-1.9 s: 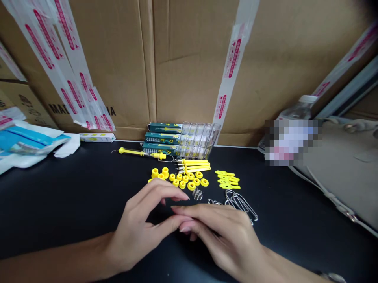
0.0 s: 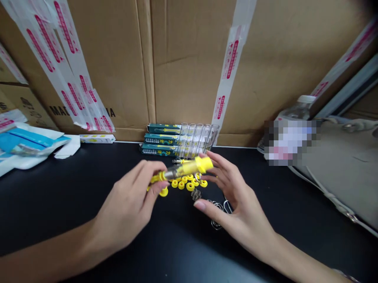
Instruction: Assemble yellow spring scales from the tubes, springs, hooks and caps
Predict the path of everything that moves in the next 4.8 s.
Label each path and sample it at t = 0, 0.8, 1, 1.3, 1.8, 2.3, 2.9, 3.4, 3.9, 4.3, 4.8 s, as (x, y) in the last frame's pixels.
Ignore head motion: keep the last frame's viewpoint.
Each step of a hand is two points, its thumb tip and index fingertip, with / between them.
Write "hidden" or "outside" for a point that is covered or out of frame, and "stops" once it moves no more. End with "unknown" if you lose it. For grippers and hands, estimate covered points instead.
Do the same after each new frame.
clear and yellow spring scale body with hook: (161, 177) (173, 208) (176, 208) (171, 208) (174, 219) (174, 214) (168, 208) (156, 212) (154, 212) (152, 217) (153, 217)
U-shaped metal wire handle: (199, 176) (208, 206) (215, 218) (210, 223) (213, 216) (210, 216) (212, 209) (203, 206) (195, 207) (194, 208) (197, 209)
small yellow adjusting nut: (208, 164) (217, 190) (225, 205) (225, 212) (221, 202) (220, 204) (207, 207) (199, 203) (194, 200) (195, 202) (195, 205)
yellow flanged end cap: (194, 167) (203, 194) (208, 205) (208, 210) (206, 207) (204, 207) (192, 207) (186, 205) (182, 203) (183, 207) (183, 209)
left hand: (163, 177)/(165, 172) (173, 213)/(180, 195) (168, 212)/(180, 194) (158, 208)/(175, 196) (173, 223)/(177, 209) (173, 218)/(177, 206) (180, 214)/(179, 204) (183, 210)/(184, 197) (180, 207)/(177, 205) (182, 210)/(179, 204) (181, 211)/(180, 205)
right hand: (196, 198)/(207, 155) (208, 212)/(199, 209) (211, 226)/(194, 198) (206, 230)/(194, 200) (210, 221)/(198, 202) (204, 222)/(198, 204) (195, 219)/(209, 199) (190, 217)/(206, 221) (191, 216)/(196, 212) (195, 213)/(191, 218) (205, 217)/(193, 224)

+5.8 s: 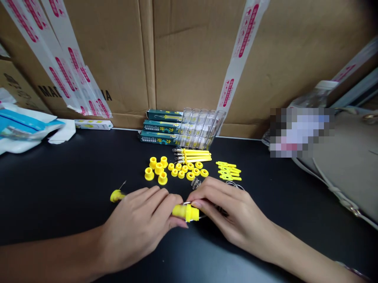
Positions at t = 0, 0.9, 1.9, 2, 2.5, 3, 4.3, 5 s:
clear and yellow spring scale body with hook: (152, 205) (148, 213) (145, 215) (143, 218) (139, 218) (142, 222) (142, 225) (141, 217)
U-shaped metal wire handle: (195, 208) (198, 219) (196, 208) (194, 205) (191, 212) (191, 214) (198, 220) (210, 184)
small yellow adjusting nut: (196, 214) (199, 219) (194, 213) (193, 208) (189, 202) (192, 204) (197, 212) (190, 197)
yellow flanged end cap: (183, 212) (187, 217) (187, 213) (185, 209) (182, 205) (184, 207) (187, 214) (181, 200)
left hand: (189, 219)/(178, 210) (197, 233)/(177, 215) (170, 212)/(179, 208) (168, 208)/(176, 210) (164, 203)/(171, 213) (153, 212)/(167, 221) (164, 213)/(168, 228) (164, 202)/(166, 213)
right hand: (197, 203)/(189, 208) (209, 205)/(196, 213) (191, 217)/(204, 235) (193, 215)/(199, 231) (187, 208)/(195, 229) (184, 215)/(196, 233) (188, 223)/(199, 248) unknown

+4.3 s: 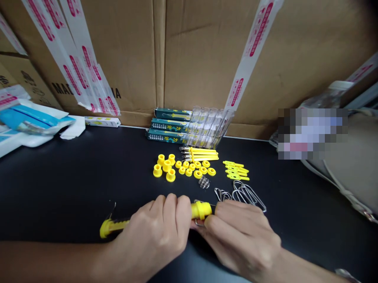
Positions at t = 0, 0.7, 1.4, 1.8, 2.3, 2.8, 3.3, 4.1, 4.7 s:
clear and yellow spring scale body with hook: (154, 219) (151, 211) (154, 206) stops
U-shaped metal wire handle: (209, 216) (220, 182) (229, 158) (250, 181) (256, 196) (256, 200) (252, 199) (249, 198) (251, 201)
small yellow adjusting nut: (207, 209) (199, 195) (201, 200) stops
yellow flanged end cap: (197, 210) (190, 197) (191, 201) stops
left hand: (175, 208)/(179, 223) (174, 198)/(176, 209) (198, 210)/(186, 201) (198, 209)/(186, 203) (199, 209)/(186, 202) (199, 208)/(187, 201) (196, 207)/(186, 202) stops

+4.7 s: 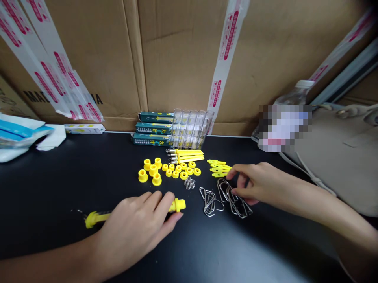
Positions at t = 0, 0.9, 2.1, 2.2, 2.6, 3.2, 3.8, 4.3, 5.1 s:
clear and yellow spring scale body with hook: (134, 213) (135, 213) (143, 209) (144, 209) (150, 202) (142, 212) (139, 212) stops
small yellow adjusting nut: (182, 204) (182, 205) (187, 210) (189, 210) (194, 196) (187, 208) stops
yellow flanged end cap: (175, 206) (175, 206) (176, 210) (177, 209) (183, 198) (181, 209) stops
left hand: (177, 209)/(171, 205) (174, 210)/(170, 207) (155, 203)/(173, 191) (156, 203)/(172, 192) (171, 204)/(171, 192) (176, 212)/(179, 200) (176, 213)/(177, 200) (174, 213)/(177, 203) (172, 211)/(176, 201)
right hand: (235, 189)/(227, 185) (225, 186)/(214, 186) (188, 221)/(185, 191) (178, 238)/(176, 201) (182, 209)/(181, 187) (181, 209)/(191, 221) (188, 216)/(185, 217) (185, 217)/(186, 215) (186, 214)/(183, 211)

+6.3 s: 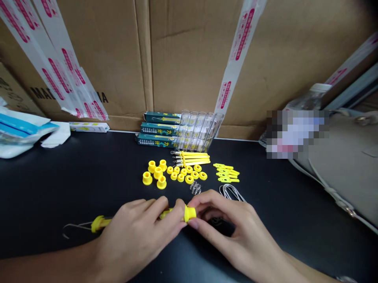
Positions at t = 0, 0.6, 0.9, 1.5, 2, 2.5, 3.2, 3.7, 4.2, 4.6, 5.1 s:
clear and yellow spring scale body with hook: (143, 219) (143, 220) (144, 219) (153, 207) (155, 201) (148, 203) (151, 212) (150, 204) stops
small yellow adjusting nut: (192, 213) (192, 214) (192, 214) (198, 206) (201, 201) (206, 193) (175, 189) (174, 185) stops
yellow flanged end cap: (185, 214) (186, 214) (186, 215) (190, 206) (193, 200) (183, 198) (186, 213) (185, 203) (194, 198) (198, 192) (205, 199)
left hand: (180, 218)/(181, 207) (178, 217)/(183, 206) (182, 219)/(183, 208) (190, 213)/(187, 202) (189, 206)/(189, 195) (186, 205)/(181, 196) (189, 221)/(184, 207) (190, 212)/(181, 202) (187, 205)/(187, 194) (185, 203)/(186, 190) (184, 202)/(185, 191)
right hand: (190, 222)/(189, 215) (187, 229)/(189, 220) (193, 218)/(194, 221) (197, 211)/(195, 204) (195, 207)/(199, 195) (202, 198)/(207, 188) (181, 188)/(170, 185) (186, 212)/(184, 201) (195, 203)/(191, 189) (199, 195)/(192, 187) (192, 208)/(208, 202)

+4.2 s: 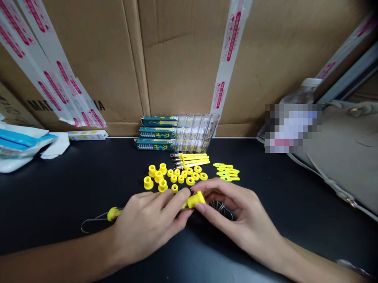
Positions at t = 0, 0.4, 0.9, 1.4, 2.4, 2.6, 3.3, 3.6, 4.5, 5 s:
clear and yellow spring scale body with hook: (151, 208) (151, 208) (150, 207) (150, 209) (152, 216) (152, 216) (152, 216) (152, 216) (151, 216) (154, 217)
yellow flanged end cap: (196, 200) (198, 194) (206, 201) (221, 180) (211, 184) (212, 184) (215, 182) (212, 185) (212, 184) (221, 166)
left hand: (189, 208)/(188, 197) (187, 206)/(187, 193) (186, 205)/(186, 194) (187, 207)/(186, 197) (188, 221)/(195, 204) (189, 221)/(198, 201) (188, 222)/(196, 202) (188, 221)/(196, 200) (185, 219)/(189, 203) (189, 221)/(186, 213)
right hand: (196, 205)/(192, 191) (199, 197)/(192, 189) (194, 210)/(209, 203) (207, 185)/(207, 176) (208, 186)/(199, 176) (210, 185)/(199, 175) (216, 183)/(202, 176) (214, 186)/(199, 174) (209, 186)/(198, 176) (212, 173)/(216, 158)

